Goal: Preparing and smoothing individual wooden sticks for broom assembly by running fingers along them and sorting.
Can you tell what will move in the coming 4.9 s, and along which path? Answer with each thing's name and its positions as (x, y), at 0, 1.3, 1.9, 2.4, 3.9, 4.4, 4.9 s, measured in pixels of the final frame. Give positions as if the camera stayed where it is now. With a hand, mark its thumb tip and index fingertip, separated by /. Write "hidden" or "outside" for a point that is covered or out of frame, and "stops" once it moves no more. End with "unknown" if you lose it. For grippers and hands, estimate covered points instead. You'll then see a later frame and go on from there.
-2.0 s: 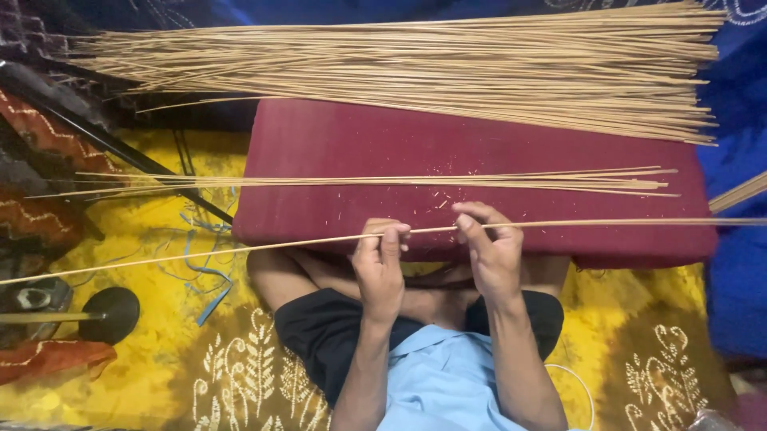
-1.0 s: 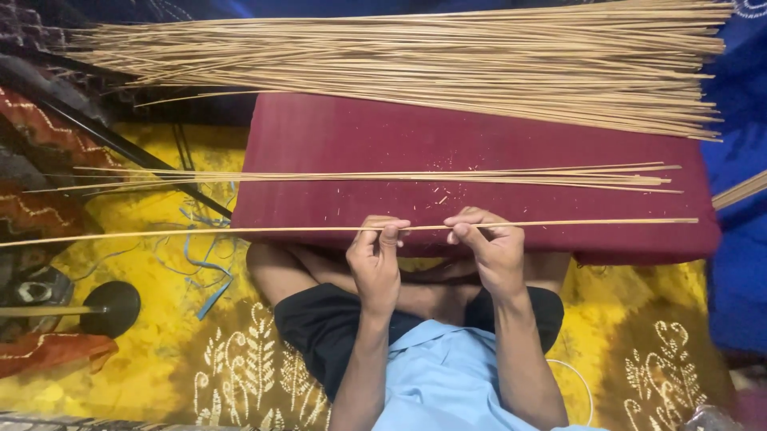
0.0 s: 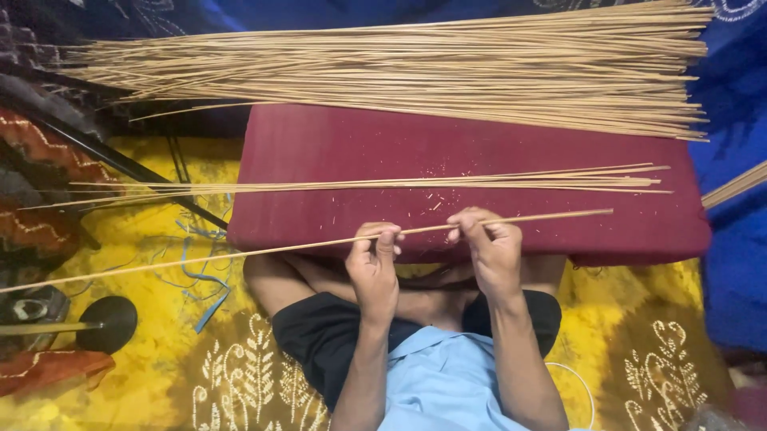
thin wooden stick: (270, 250) (194, 244) (179, 247) (305, 211) hidden hidden hidden
thin wooden stick: hidden hidden hidden hidden hidden (471, 133) (509, 209)
left hand: (387, 227)/(401, 230) (386, 228)/(403, 236) (397, 225)/(399, 222) (391, 208)/(407, 209) (342, 192)/(333, 178) (341, 180)/(354, 179) (373, 170)/(391, 171)
right hand: (463, 216)/(450, 220) (466, 229)/(455, 233) (475, 233)/(474, 226) (487, 222)/(482, 217) (506, 113)/(509, 101) (549, 142)/(555, 142) (664, 242)/(696, 246)

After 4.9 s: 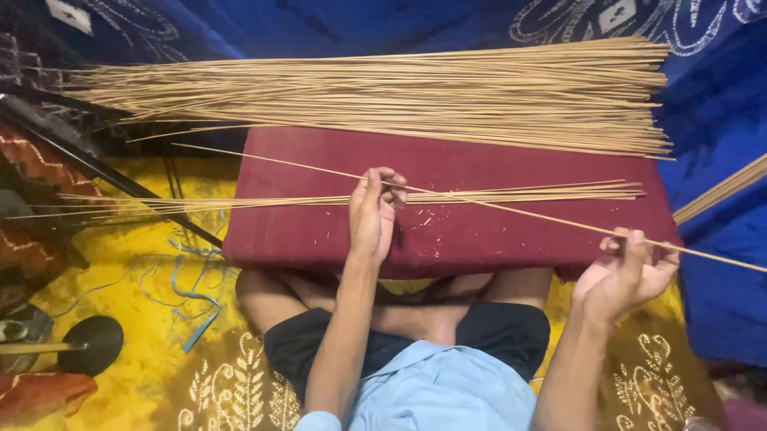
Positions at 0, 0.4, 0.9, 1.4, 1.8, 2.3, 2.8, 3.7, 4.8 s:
thin wooden stick: (497, 207) (552, 227) (547, 240) (553, 217) (589, 235) (612, 244) (608, 250) (583, 248) (587, 258)
left hand: (373, 173)/(390, 173) (334, 199)/(357, 200) (395, 226)/(425, 230) (318, 230)/(348, 225) (347, 232)/(376, 233) (374, 241)/(391, 227) (373, 247)/(394, 241) (327, 240)/(369, 251) (355, 247)/(370, 246)
right hand: (638, 236)/(666, 240) (728, 257)/(724, 249) (548, 224)/(533, 233) (469, 198)/(460, 208) (444, 213)/(435, 222) (455, 222)/(444, 232) (461, 228)/(450, 238) (433, 235)/(422, 245) (447, 239)/(438, 247)

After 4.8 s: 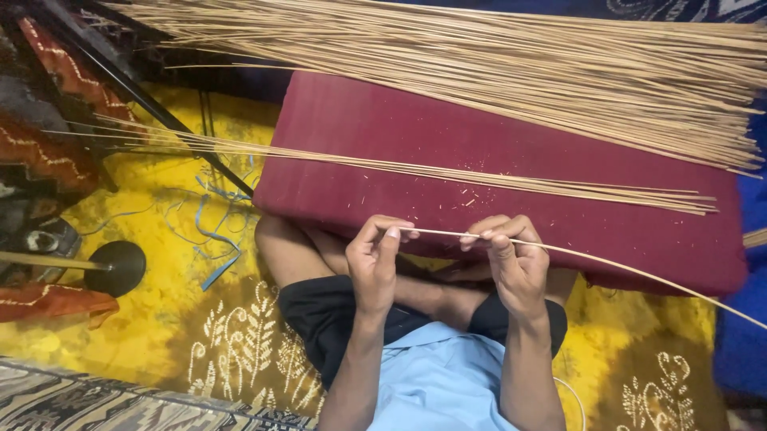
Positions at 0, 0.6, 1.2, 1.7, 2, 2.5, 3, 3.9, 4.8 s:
thin wooden stick: (669, 283) (678, 287) (675, 294) (656, 281) (640, 274) (598, 272) (575, 266) (513, 238) (463, 230)
left hand: (400, 227)/(415, 228) (390, 218)/(400, 250) (406, 221)/(438, 235) (422, 222)/(447, 234) (399, 213)/(426, 225) (417, 222)/(438, 231) (416, 220)/(438, 228) (362, 216)/(383, 217) (379, 217)/(401, 222)
right hand: (501, 234)/(487, 239) (495, 236)/(481, 243) (498, 226)/(494, 200) (489, 225)/(494, 195) (489, 226)/(486, 210) (484, 228)/(489, 207) (488, 229)/(493, 206) (524, 222)/(510, 223) (519, 225)/(505, 220)

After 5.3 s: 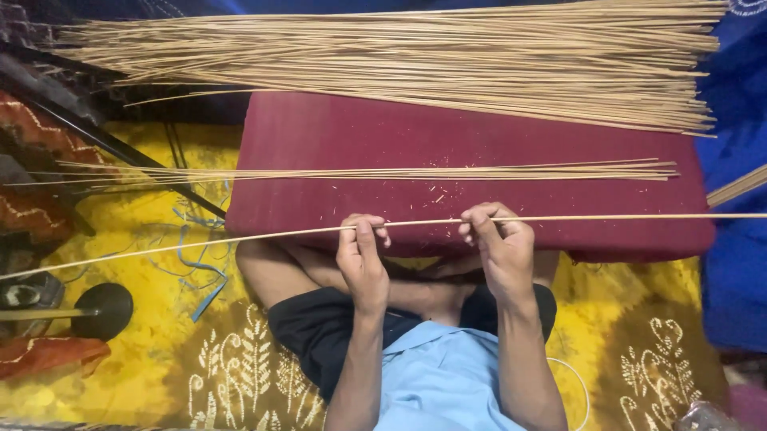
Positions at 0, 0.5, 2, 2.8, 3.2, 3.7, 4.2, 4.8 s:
thin wooden stick: (401, 223) (389, 228) (388, 232) (391, 236) (388, 231) (363, 235) (334, 241) (320, 239)
left hand: (359, 222)/(383, 224) (385, 222)/(408, 230) (368, 228)/(394, 236) (394, 231)/(417, 238) (387, 224)/(406, 228) (396, 227)/(412, 230) (400, 227)/(417, 231) (406, 227)/(424, 232)
right hand: (474, 211)/(464, 216) (463, 218)/(454, 216) (443, 244)/(448, 221) (462, 224)/(451, 217) (462, 226)/(466, 206) (484, 225)/(482, 204) (492, 219)/(488, 202) (483, 224)/(481, 201)

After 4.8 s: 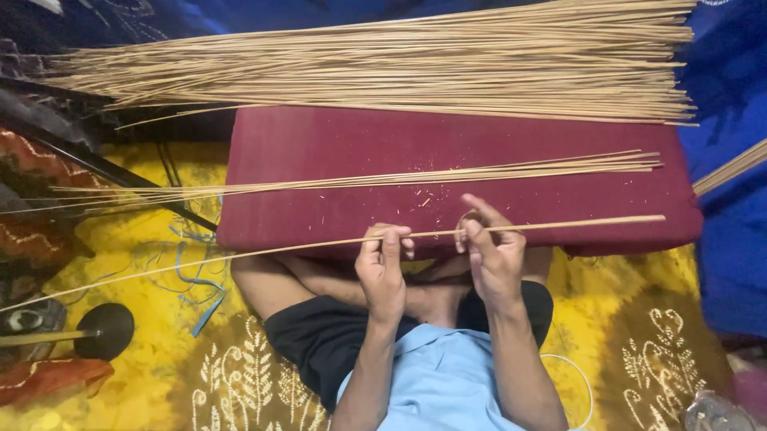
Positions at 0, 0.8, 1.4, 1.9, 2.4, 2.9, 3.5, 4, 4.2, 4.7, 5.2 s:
thin wooden stick: (306, 247) (263, 247) (218, 265) (202, 257) (205, 262) (209, 274) (207, 271) (214, 277) (211, 272) stops
left hand: (390, 230)/(409, 234) (398, 229)/(415, 233) (392, 230)/(411, 234) (381, 230)/(402, 234) (374, 231)/(397, 234) (384, 230)/(404, 233) stops
right hand: (468, 222)/(464, 199) (463, 224)/(459, 209) (491, 213)/(475, 213) (468, 234)/(454, 230) (511, 223)/(490, 219) (489, 215)/(475, 229) (509, 212)/(487, 210) (467, 226)/(459, 241) (469, 233)/(465, 228) (462, 221)/(453, 236) (450, 226)/(496, 174)

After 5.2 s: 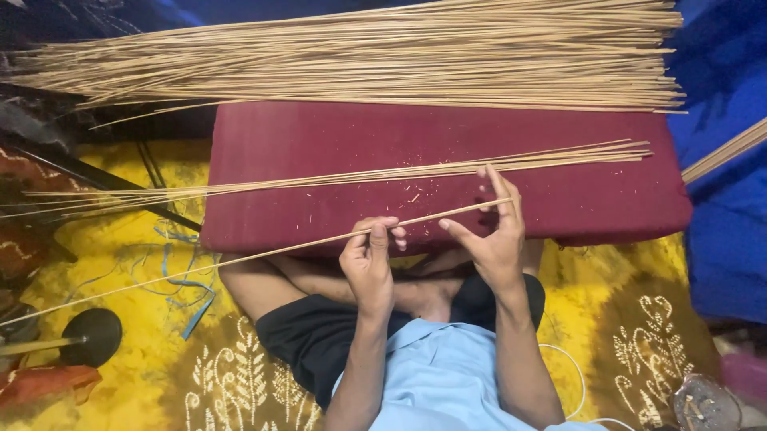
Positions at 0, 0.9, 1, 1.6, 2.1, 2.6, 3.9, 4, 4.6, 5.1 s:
thin wooden stick: (198, 271) (231, 249) (243, 253) (320, 209) (328, 184) (297, 201) hidden hidden hidden hidden
left hand: (378, 224)/(396, 223) (379, 219)/(394, 218) (390, 219)/(401, 220) (294, 206)/(314, 207) (310, 182)/(322, 198) (354, 193)/(343, 167) (352, 181)/(351, 182) (352, 181)/(352, 181) stops
right hand: (442, 220)/(487, 166) (498, 208)/(495, 206) (506, 206)/(506, 204) (606, 180)/(650, 165) (611, 154)/(651, 146) (579, 156)/(597, 132) (520, 162)/(521, 159) stops

